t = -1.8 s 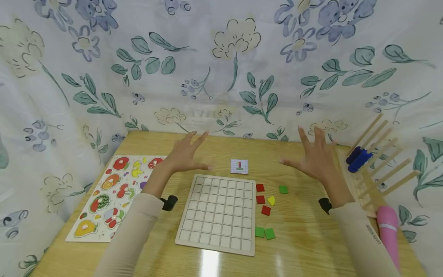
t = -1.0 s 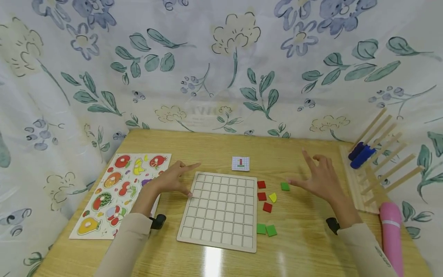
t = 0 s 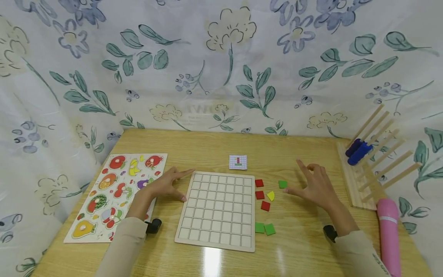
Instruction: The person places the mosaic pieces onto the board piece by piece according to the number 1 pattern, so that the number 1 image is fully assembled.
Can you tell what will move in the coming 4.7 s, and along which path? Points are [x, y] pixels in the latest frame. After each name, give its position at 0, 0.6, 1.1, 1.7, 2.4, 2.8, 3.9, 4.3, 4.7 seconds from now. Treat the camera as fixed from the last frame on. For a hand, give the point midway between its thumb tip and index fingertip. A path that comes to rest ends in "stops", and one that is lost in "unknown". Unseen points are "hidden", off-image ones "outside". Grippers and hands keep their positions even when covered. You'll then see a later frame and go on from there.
yellow mosaic tile: [271, 195] [271, 195] [271, 195] [271, 197] [270, 198] [271, 199] [270, 197] [264, 194] [253, 189]
right hand: [288, 175] [276, 185] [266, 194] [269, 199] [269, 201] [268, 200] [269, 200] [264, 196] [252, 192]

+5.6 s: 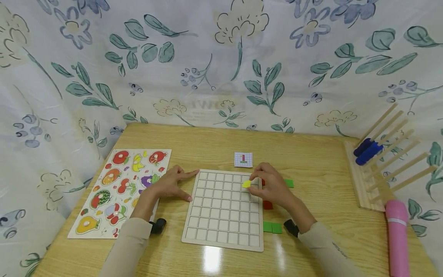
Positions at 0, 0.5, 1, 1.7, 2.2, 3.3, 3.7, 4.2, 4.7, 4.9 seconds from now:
yellow mosaic tile: [247, 184] [238, 184] [232, 183] [223, 179] [220, 180] [218, 185] stops
right hand: [245, 187] [236, 186] [230, 186] [221, 182] [218, 182] [216, 187] [221, 182] [248, 177] [262, 176] [264, 176]

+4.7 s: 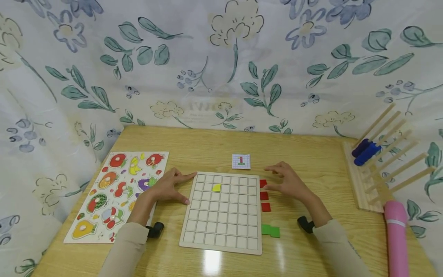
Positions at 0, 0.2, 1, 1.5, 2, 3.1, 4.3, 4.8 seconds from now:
red square tile: [263, 183] [263, 183] [263, 183] [264, 184] [265, 181] [254, 183] [236, 187] [228, 187]
right hand: [259, 178] [262, 178] [260, 183] [260, 186] [262, 184] [251, 186] [232, 189] [225, 189]

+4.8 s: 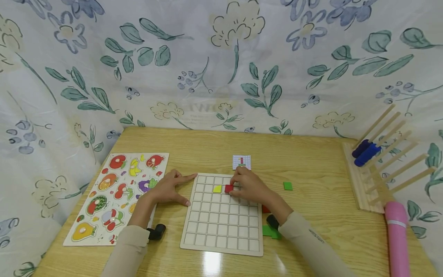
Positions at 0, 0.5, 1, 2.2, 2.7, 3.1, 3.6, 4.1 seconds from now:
right hand: [226, 190] [223, 191] [231, 183] [262, 192] [262, 194] [262, 198] [263, 198] [260, 195]

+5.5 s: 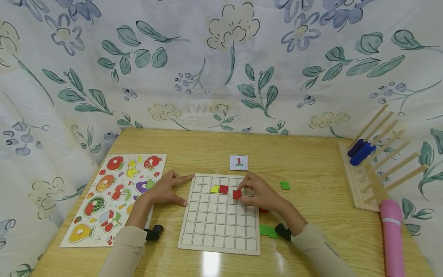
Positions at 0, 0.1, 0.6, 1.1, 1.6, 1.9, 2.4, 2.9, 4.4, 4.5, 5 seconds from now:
red square tile: [237, 195] [235, 195] [226, 196] [223, 198] stops
right hand: [233, 197] [232, 197] [222, 198] [220, 199] [219, 197] [231, 189] [249, 194] [256, 201] [261, 209] [261, 208] [257, 204]

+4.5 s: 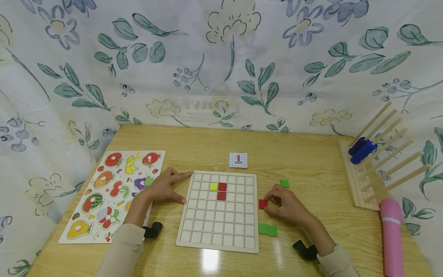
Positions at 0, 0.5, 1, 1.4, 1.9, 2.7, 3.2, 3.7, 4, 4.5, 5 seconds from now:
red square tile: [264, 204] [260, 200] [249, 202] [241, 205] [229, 207] [222, 206] stops
right hand: [260, 207] [256, 203] [245, 205] [236, 208] [226, 211] [218, 207] [217, 207] [216, 204] [227, 196] [259, 185] [276, 180]

